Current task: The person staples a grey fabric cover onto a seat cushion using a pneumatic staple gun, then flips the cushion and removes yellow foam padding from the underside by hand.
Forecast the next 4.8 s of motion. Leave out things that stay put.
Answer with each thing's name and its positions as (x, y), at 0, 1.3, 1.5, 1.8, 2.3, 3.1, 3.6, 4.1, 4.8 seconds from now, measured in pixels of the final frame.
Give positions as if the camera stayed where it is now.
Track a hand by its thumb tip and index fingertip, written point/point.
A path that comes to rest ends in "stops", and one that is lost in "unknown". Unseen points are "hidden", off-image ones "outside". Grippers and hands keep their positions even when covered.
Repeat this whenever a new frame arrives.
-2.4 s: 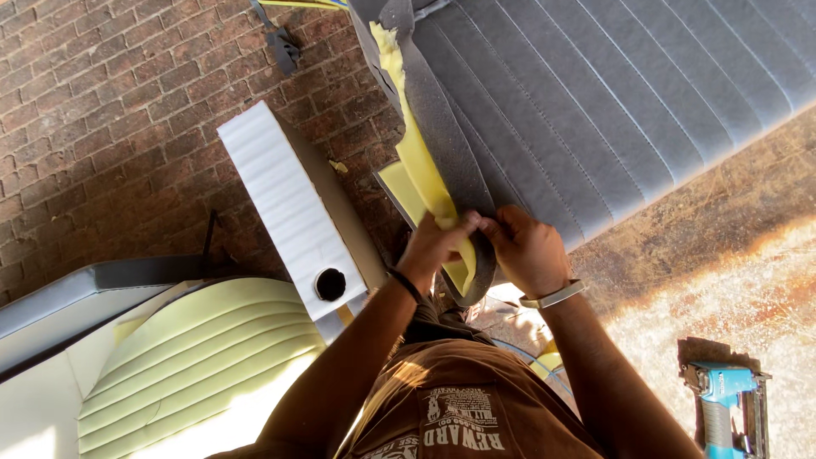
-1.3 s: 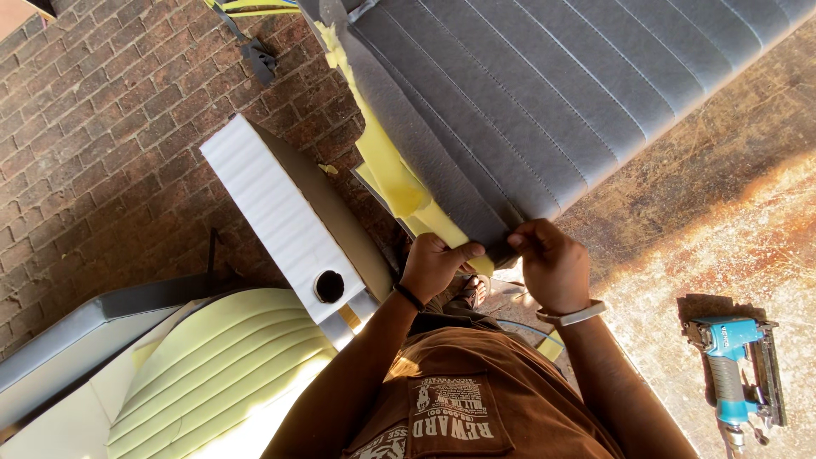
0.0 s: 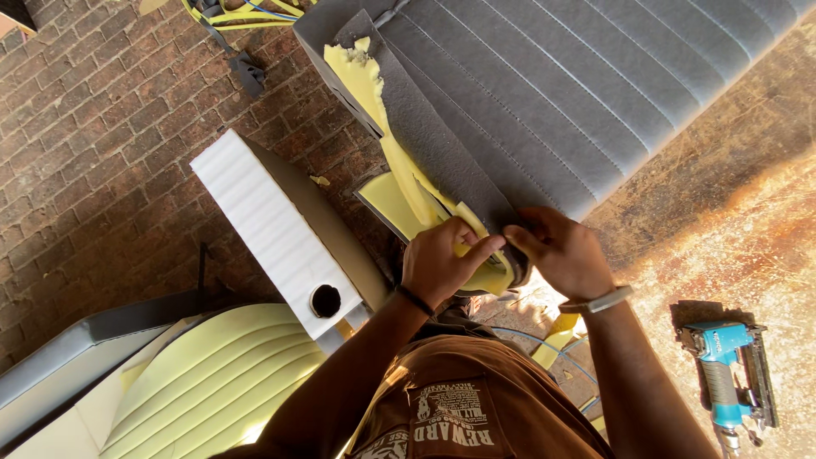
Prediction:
grey upholstered seat cushion: (529, 108) (535, 102) (534, 100) (538, 97) (540, 95) (546, 86) (549, 83) (540, 77) (533, 72)
yellow foam padding: (421, 191) (414, 170) (418, 170) (420, 168) (412, 177) (401, 167) (393, 159) (380, 119) (382, 101)
left hand: (488, 243)/(467, 245) (483, 219)/(466, 206) (495, 230)/(482, 227) (474, 266)/(476, 258) (458, 213)/(433, 203) (421, 169)/(391, 167) (403, 177)/(402, 170) (405, 153)/(375, 142) (304, 147)/(295, 124)
right hand: (514, 233)/(523, 225) (495, 187)/(502, 197) (497, 181)/(504, 191) (499, 177)/(506, 187) (472, 195)/(497, 204) (473, 203)/(490, 207) (413, 133)/(438, 135) (425, 142)/(449, 154) (437, 129)/(443, 139)

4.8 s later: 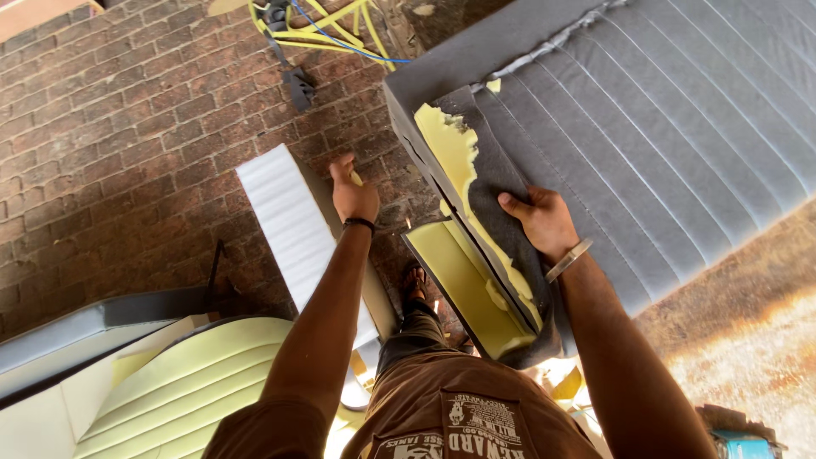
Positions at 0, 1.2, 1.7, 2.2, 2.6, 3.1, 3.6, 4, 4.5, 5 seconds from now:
grey upholstered seat cushion: (606, 166) (606, 159) (588, 183) (575, 209) (567, 193) (732, 123) outside outside outside outside
yellow foam padding: (454, 159) (450, 136) (428, 167) (428, 167) (428, 167) (428, 167) (429, 152) (430, 136) (432, 109) (466, 158)
left hand: (363, 181)/(360, 160) (470, 166)/(461, 167) (445, 239)/(446, 234) (536, 387)/(534, 366) (561, 365)/(556, 353) (741, 309)/(713, 291) (605, 38)/(588, 64) (454, 37)/(453, 64) (520, 149)/(543, 75) (677, 190)/(669, 184)
right hand: (502, 196)/(503, 205) (481, 166)/(489, 176) (487, 271)/(508, 271) (540, 369)/(538, 361) (526, 356)/(518, 331) (753, 323)/(690, 271) outside (633, 260)/(806, 106) (667, 254)/(695, 218) (754, 178)/(745, 182)

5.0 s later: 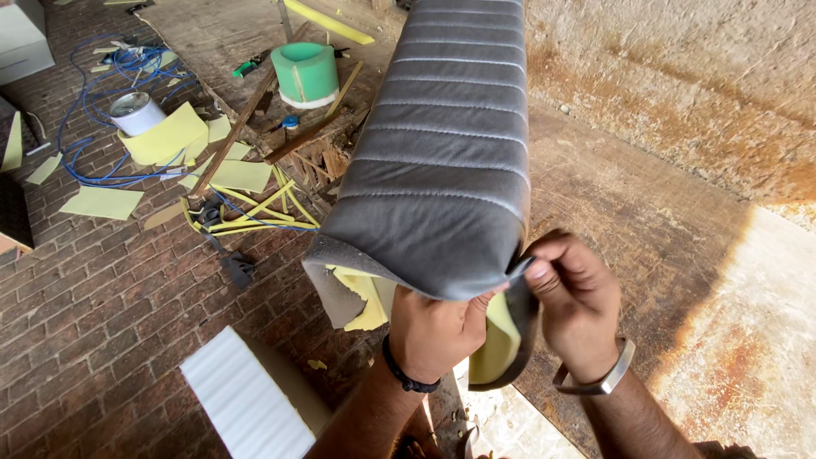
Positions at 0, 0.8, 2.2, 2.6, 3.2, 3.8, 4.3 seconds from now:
grey upholstered seat cushion: (440, 166) (457, 159) (383, 279) (560, 83) (442, 197) (438, 200) (411, 222)
yellow foam padding: (370, 296) (417, 275) (343, 276) (622, 191) (518, 295) (478, 361) (495, 343)
left hand: (495, 279)/(493, 277) (442, 235)/(422, 221) (438, 238)/(430, 245) (596, 181)/(578, 176) (534, 290)/(516, 264) (470, 361)/(469, 348) (517, 329)/(489, 310)
right hand: (536, 259)/(533, 263) (468, 265)/(456, 228) unknown

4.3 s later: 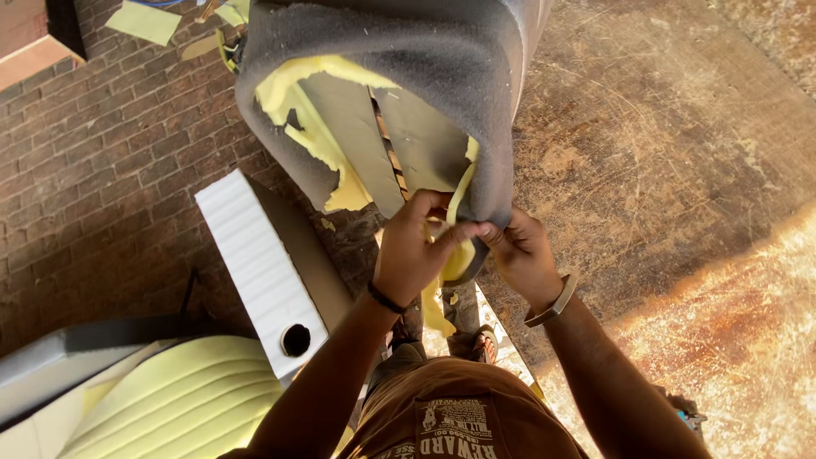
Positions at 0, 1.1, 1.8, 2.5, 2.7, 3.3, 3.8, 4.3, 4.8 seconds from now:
grey upholstered seat cushion: (389, 83) (388, 97) (387, 103) (382, 103) (380, 102) (381, 96) (378, 83) (390, 78) (406, 69)
yellow foam padding: (454, 242) (445, 225) (436, 230) (440, 208) (448, 219) (438, 216) (442, 216) (455, 222) (490, 221)
left hand: (473, 232)/(455, 207) (442, 231)/(432, 230) (464, 272)/(450, 248) (393, 226)/(388, 221) (431, 245)/(419, 214) (451, 237)/(453, 236) (408, 220)/(404, 217) (404, 233)/(408, 219) (500, 193)/(488, 185)
right hand: (477, 230)/(468, 227) (482, 230)/(478, 229) (454, 285)/(461, 262) (517, 201)/(515, 201) (491, 235)/(483, 227) (484, 227)/(475, 225) (505, 212)/(490, 205) (478, 256)/(485, 223) (528, 193)/(521, 186)

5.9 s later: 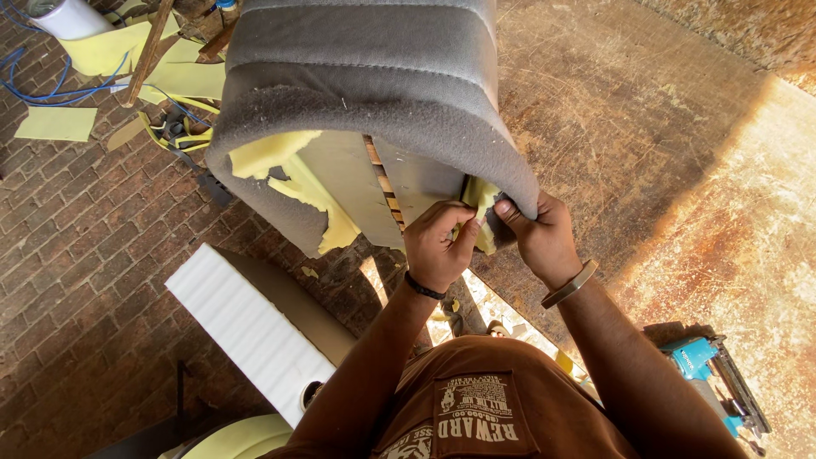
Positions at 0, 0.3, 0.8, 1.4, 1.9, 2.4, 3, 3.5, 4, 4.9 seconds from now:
left hand: (476, 215)/(472, 213) (464, 230)/(469, 240) (482, 212)/(482, 205) (455, 248)/(465, 248) (482, 209)/(480, 208) (467, 217)/(464, 217) (485, 233)/(464, 230) (474, 215)/(463, 233) (451, 242)/(450, 255) (468, 220)/(465, 222)
right hand: (502, 205)/(497, 205) (518, 189)/(508, 185) (506, 193)/(497, 199) (513, 192)/(500, 198) (496, 197)/(488, 203) (498, 196)/(491, 198) (487, 216)/(485, 212) (491, 202)/(483, 210) (511, 192)/(500, 184) (498, 212)/(490, 212)

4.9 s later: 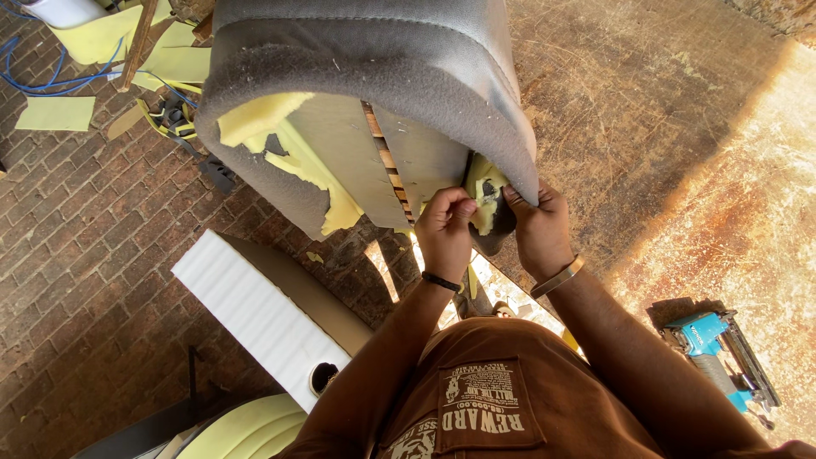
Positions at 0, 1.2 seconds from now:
left hand: (473, 198)/(470, 199) (473, 219)/(471, 204)

